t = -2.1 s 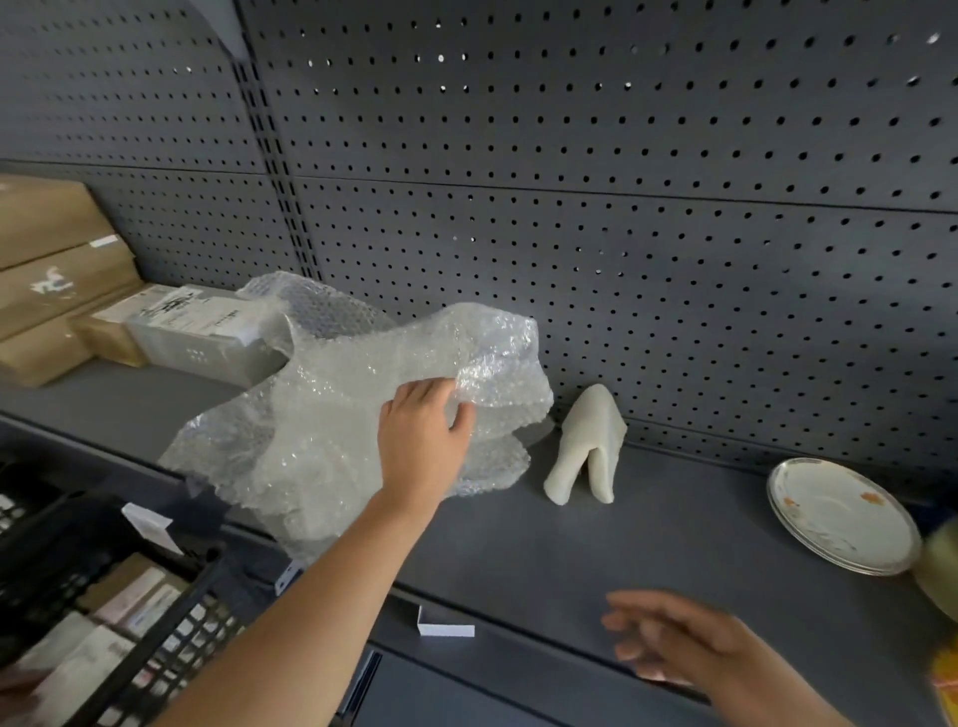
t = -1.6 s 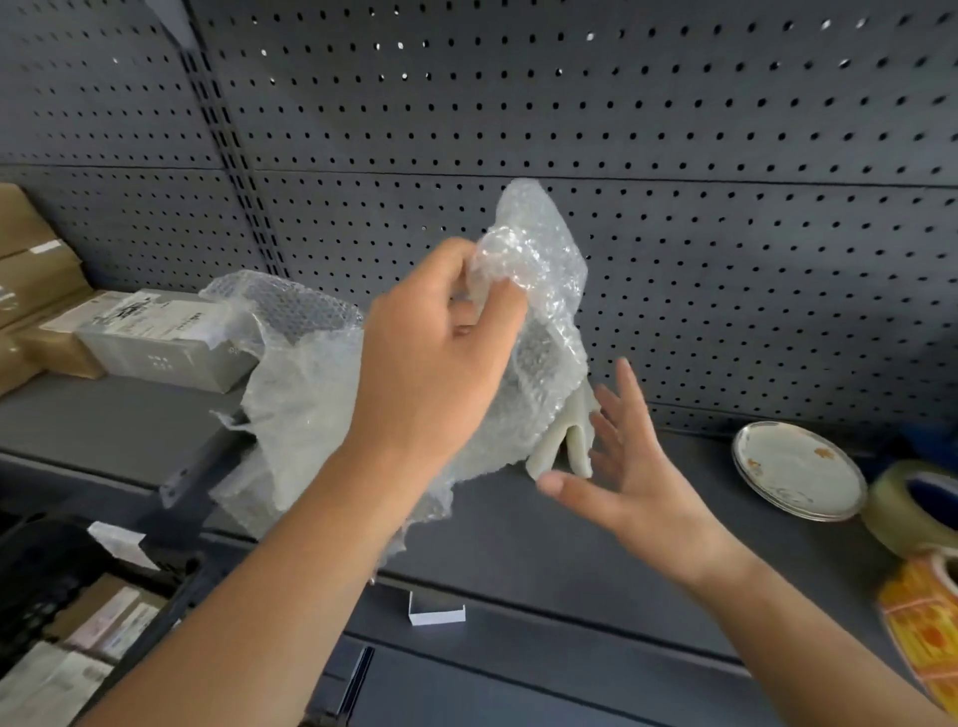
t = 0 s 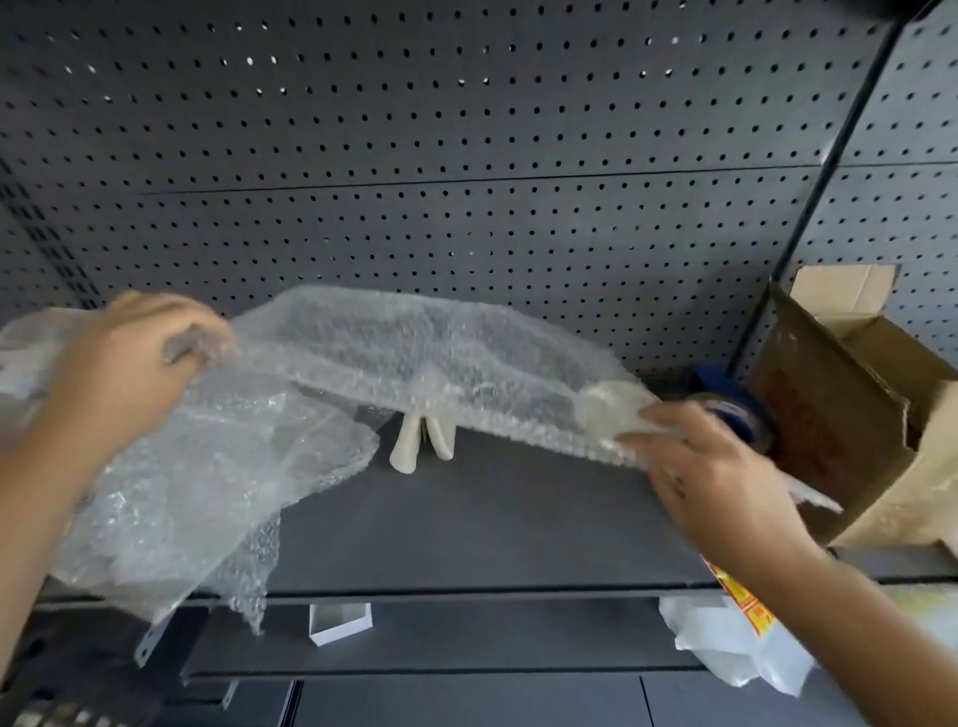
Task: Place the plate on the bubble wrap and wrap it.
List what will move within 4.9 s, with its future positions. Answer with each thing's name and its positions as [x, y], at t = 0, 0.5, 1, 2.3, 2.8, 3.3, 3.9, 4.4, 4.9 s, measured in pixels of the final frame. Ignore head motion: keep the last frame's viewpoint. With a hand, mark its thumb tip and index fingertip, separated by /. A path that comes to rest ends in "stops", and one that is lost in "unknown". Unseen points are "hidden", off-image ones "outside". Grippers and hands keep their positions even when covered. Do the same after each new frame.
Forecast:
clear bubble wrap sheet: [427, 364] [478, 420] [440, 457] [487, 545] [472, 542] [473, 544] [469, 548] [469, 549] [452, 542]
small white floral plate: [617, 412] [617, 412] [617, 412] [617, 412] [617, 412] [620, 414] [629, 336] [586, 524] [596, 526]
right hand: [663, 464]/[628, 444] [719, 428]/[712, 412] [600, 371]/[575, 372] [624, 484]/[595, 467] [654, 394]/[652, 386] [651, 394]/[658, 385] [694, 318]/[691, 318] [637, 510]/[637, 520] [645, 508]/[655, 513]

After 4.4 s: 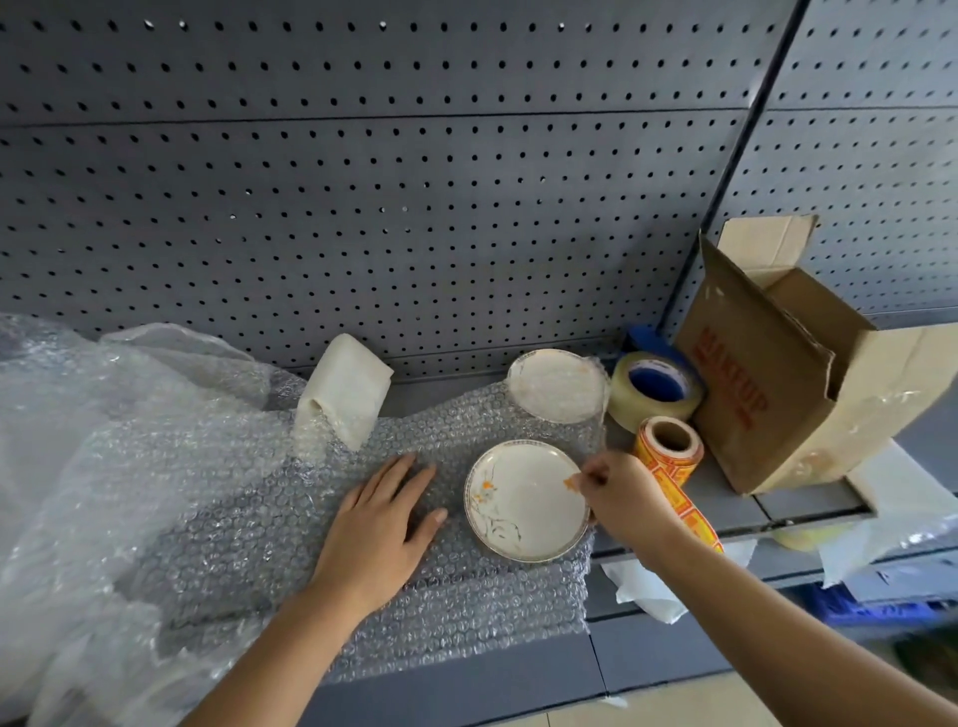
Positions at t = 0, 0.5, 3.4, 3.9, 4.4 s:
clear bubble wrap sheet: [404, 540] [382, 539] [608, 468] [571, 449] [495, 455]
small white floral plate: [525, 501] [536, 501] [526, 497] [426, 453] [391, 425]
left hand: [443, 507]/[430, 455] [344, 721]/[334, 726] [501, 498]/[495, 472] [401, 457]/[394, 433] [365, 425]/[359, 391]
right hand: [577, 478]/[576, 490] [584, 476]/[594, 480] unknown

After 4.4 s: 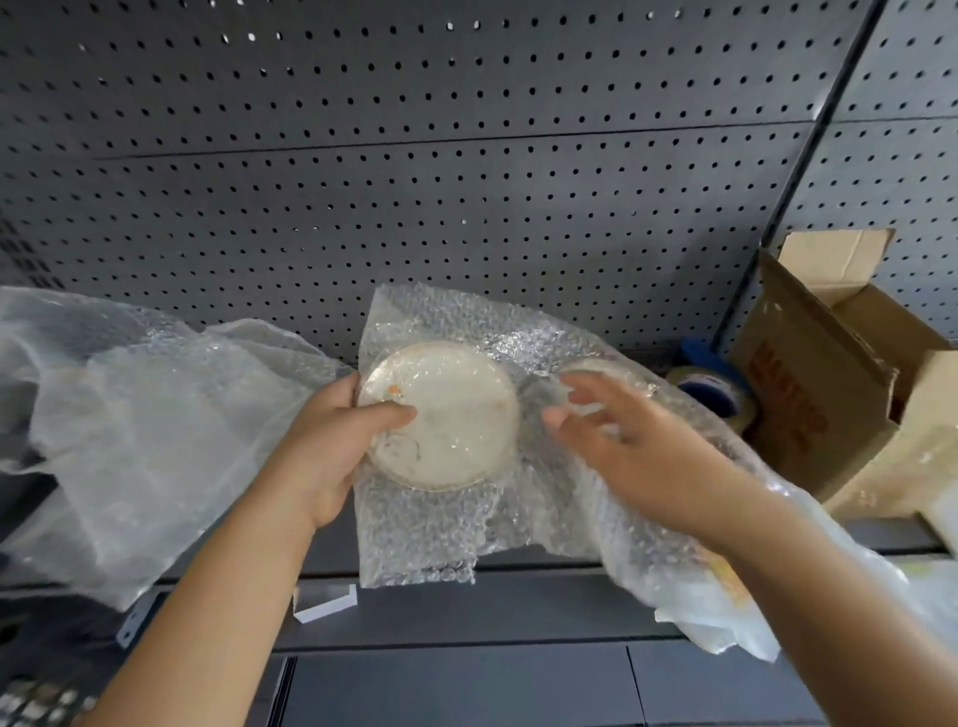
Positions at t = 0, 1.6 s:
clear bubble wrap sheet: [531, 450] [538, 486]
small white floral plate: [439, 415] [541, 412]
left hand: [415, 414]/[413, 383] [505, 425]/[528, 401]
right hand: [546, 406]/[551, 367] [622, 376]/[549, 405]

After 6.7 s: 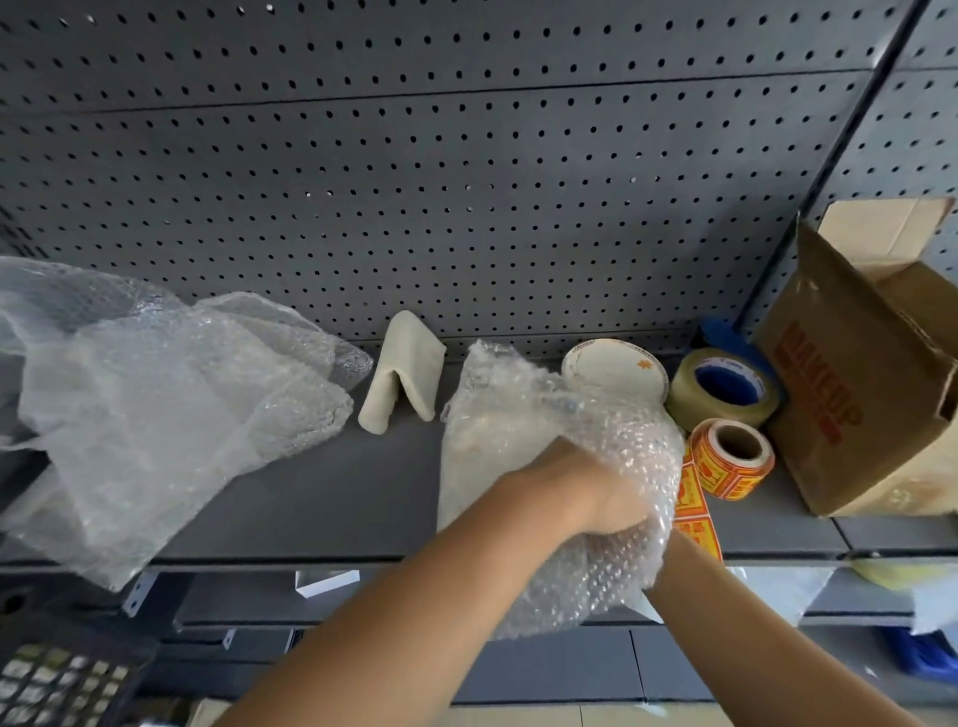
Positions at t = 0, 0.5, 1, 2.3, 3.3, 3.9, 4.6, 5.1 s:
clear bubble wrap sheet: hidden hidden [524, 473] [522, 452] [567, 425] [531, 467] [529, 492] [521, 500]
small white floral plate: hidden hidden [498, 438] [515, 404] [577, 388] [532, 440] [541, 463] [525, 457]

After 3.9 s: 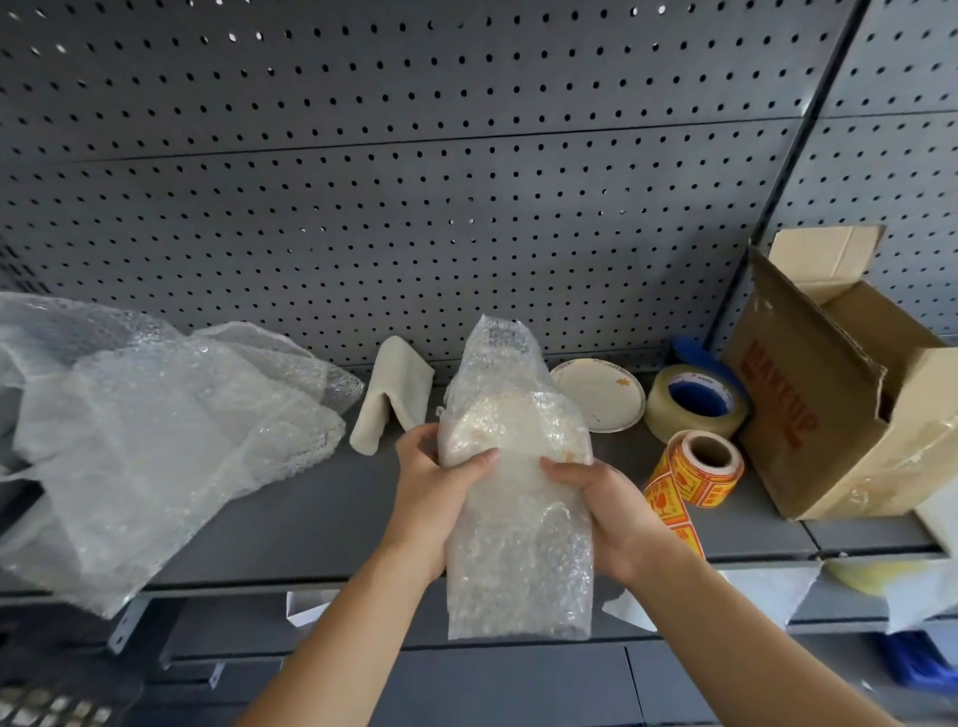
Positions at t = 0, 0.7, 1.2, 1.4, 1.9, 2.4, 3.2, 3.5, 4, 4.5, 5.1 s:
clear bubble wrap sheet: [516, 480] [516, 505] [509, 513] [510, 517] [513, 519] [515, 523] [523, 500] [524, 475] [498, 496] [497, 503] [493, 496]
small white floral plate: [516, 454] [526, 476] [511, 471] [511, 474] [509, 481] [508, 482] [515, 472] [516, 453] [501, 476] stops
left hand: [500, 447]/[453, 424] [500, 484]/[500, 461] [488, 487]/[484, 438] [493, 465]/[488, 434] [496, 468]/[487, 419] [477, 462]/[490, 439] [483, 442]/[476, 424] [482, 444]/[487, 436] [482, 458]/[481, 433] [470, 456]/[477, 435] [436, 637]/[480, 468]
right hand: [537, 465]/[523, 454] [561, 427]/[545, 428] [530, 431]/[516, 412] [521, 433]/[509, 427] [523, 442]/[496, 440] [522, 459]/[501, 438] [606, 494]/[567, 428] [534, 533]/[585, 413] [511, 501]/[501, 482] [514, 520]/[505, 507] [517, 515]/[501, 489]

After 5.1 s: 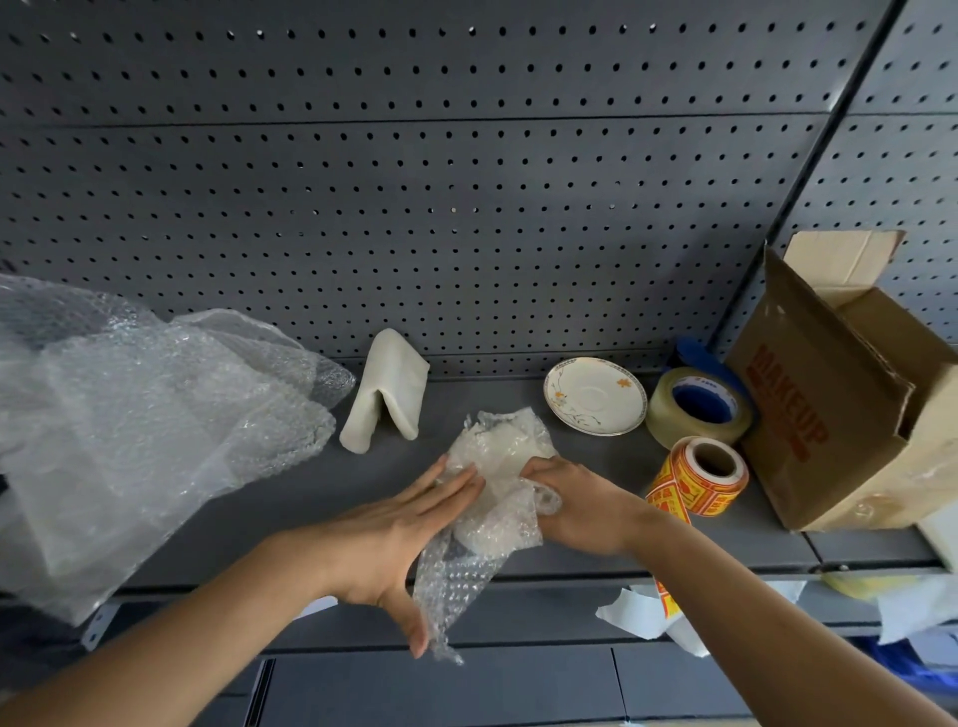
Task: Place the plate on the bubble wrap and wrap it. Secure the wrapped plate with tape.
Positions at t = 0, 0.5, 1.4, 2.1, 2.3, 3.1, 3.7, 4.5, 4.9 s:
clear bubble wrap sheet: [491, 502] [501, 480] [500, 470] [508, 472] [501, 479] [513, 480] [508, 466] stops
small white floral plate: [500, 483] [501, 483] [499, 477] [508, 476] [501, 483] [513, 483] [508, 468] stops
clear tape roll with blue dispenser: [699, 409] [699, 409] [699, 409] [699, 409] [699, 409] [699, 409] [704, 404] [718, 385] [707, 335]
left hand: [430, 655]/[478, 473] [490, 509]/[473, 497] [504, 506]/[492, 484] [492, 488]/[474, 493] [498, 488]/[475, 431] [505, 482]/[491, 436] [499, 469]/[480, 431] stops
right hand: [516, 522]/[498, 493] [513, 521]/[509, 492] [503, 481]/[495, 469] [496, 470]/[519, 405] [493, 472]/[504, 437] [657, 393]/[639, 378] [717, 400]/[720, 397] [713, 372]/[733, 356] [703, 324]/[748, 282]

